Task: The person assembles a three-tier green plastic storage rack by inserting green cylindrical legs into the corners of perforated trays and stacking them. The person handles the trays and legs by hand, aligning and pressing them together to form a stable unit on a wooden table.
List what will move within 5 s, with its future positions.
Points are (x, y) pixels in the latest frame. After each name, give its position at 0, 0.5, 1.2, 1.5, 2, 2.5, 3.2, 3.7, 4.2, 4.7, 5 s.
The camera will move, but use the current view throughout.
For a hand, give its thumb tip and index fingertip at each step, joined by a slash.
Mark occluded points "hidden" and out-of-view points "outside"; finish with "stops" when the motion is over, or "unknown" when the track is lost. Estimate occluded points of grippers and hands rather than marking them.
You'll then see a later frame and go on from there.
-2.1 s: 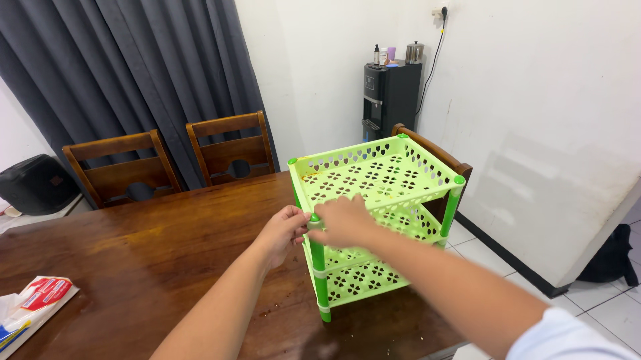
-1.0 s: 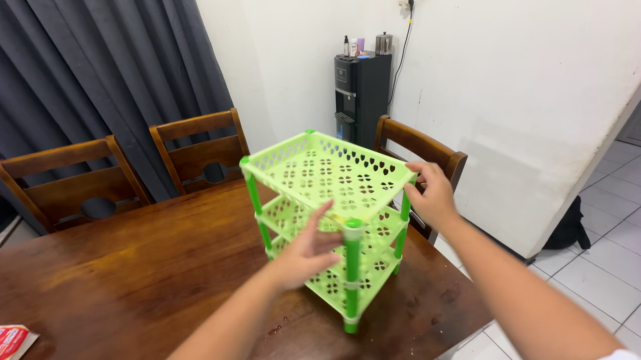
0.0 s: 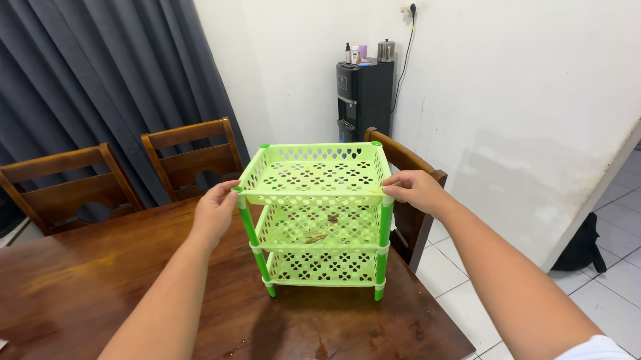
left hand: (236, 192)/(240, 183) (233, 196)/(235, 189) (249, 205)/(257, 205) (248, 205)/(255, 208) (276, 243)/(280, 226) (268, 240)/(271, 232) (264, 243)/(267, 234) (236, 187)/(235, 182) (369, 194)/(367, 193) (370, 193)/(365, 191) (355, 201)/(352, 197)
right hand: (388, 190)/(384, 187) (381, 194)/(378, 192) (264, 219)/(264, 198) (255, 220)/(254, 208) (221, 170)/(239, 181) (222, 161)/(241, 172) (218, 172)/(234, 182) (342, 130)/(356, 141) (365, 140)/(376, 150) (373, 137)/(386, 146) (380, 128)/(390, 138)

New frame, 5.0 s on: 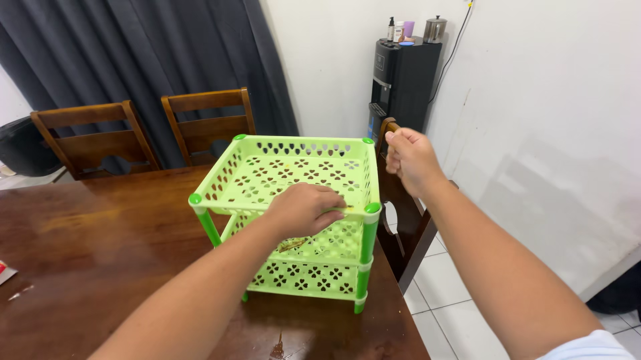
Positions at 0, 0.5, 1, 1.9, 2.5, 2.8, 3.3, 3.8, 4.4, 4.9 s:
green three-tier plastic rack: (296, 218) (291, 235) (286, 225) (309, 226) (306, 218) (301, 223) (276, 223) (282, 233) (287, 232) (290, 230)
left hand: (340, 215)/(340, 210) (287, 236)/(280, 236) (344, 213)/(340, 199) (351, 219)/(344, 209) (297, 239)/(307, 229) (245, 252)/(262, 249) (175, 199)/(216, 186) (331, 210)/(333, 202) stops
right hand: (389, 134)/(398, 148) (389, 145)/(398, 159) (368, 131)/(381, 146) (340, 142)/(357, 153) (360, 156)/(365, 164) (383, 143)/(381, 137) (367, 174)/(364, 175) (364, 123)/(386, 141) (340, 136)/(353, 147) (328, 149)/(343, 159)

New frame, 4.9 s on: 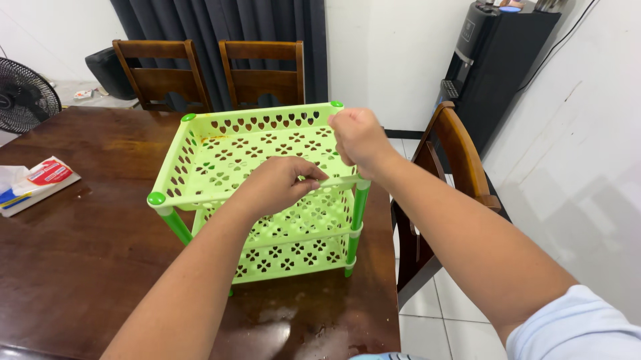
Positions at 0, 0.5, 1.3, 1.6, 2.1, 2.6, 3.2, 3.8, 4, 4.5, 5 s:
green three-tier plastic rack: (272, 195) (253, 192) (239, 188) (252, 180) (269, 177) (272, 180) (271, 185) (264, 186) stops
left hand: (318, 189)/(322, 181) (316, 186)/(321, 180) (190, 181)/(178, 146) (209, 150)/(209, 121) (223, 140)/(220, 115) (217, 143)/(214, 129) (221, 151)/(217, 131) (205, 171)/(214, 155) (200, 182)/(206, 165) (184, 198)/(191, 174) (187, 203)/(194, 178)
right hand: (332, 118)/(345, 132) (347, 109)/(361, 127) (357, 188)/(361, 175) (362, 184)/(368, 173) (369, 179)/(378, 168) (364, 180)/(372, 172) (369, 185)/(379, 176) (380, 194)/(394, 182) (379, 208)/(398, 190) (374, 223)/(398, 199) (373, 227)/(397, 203)

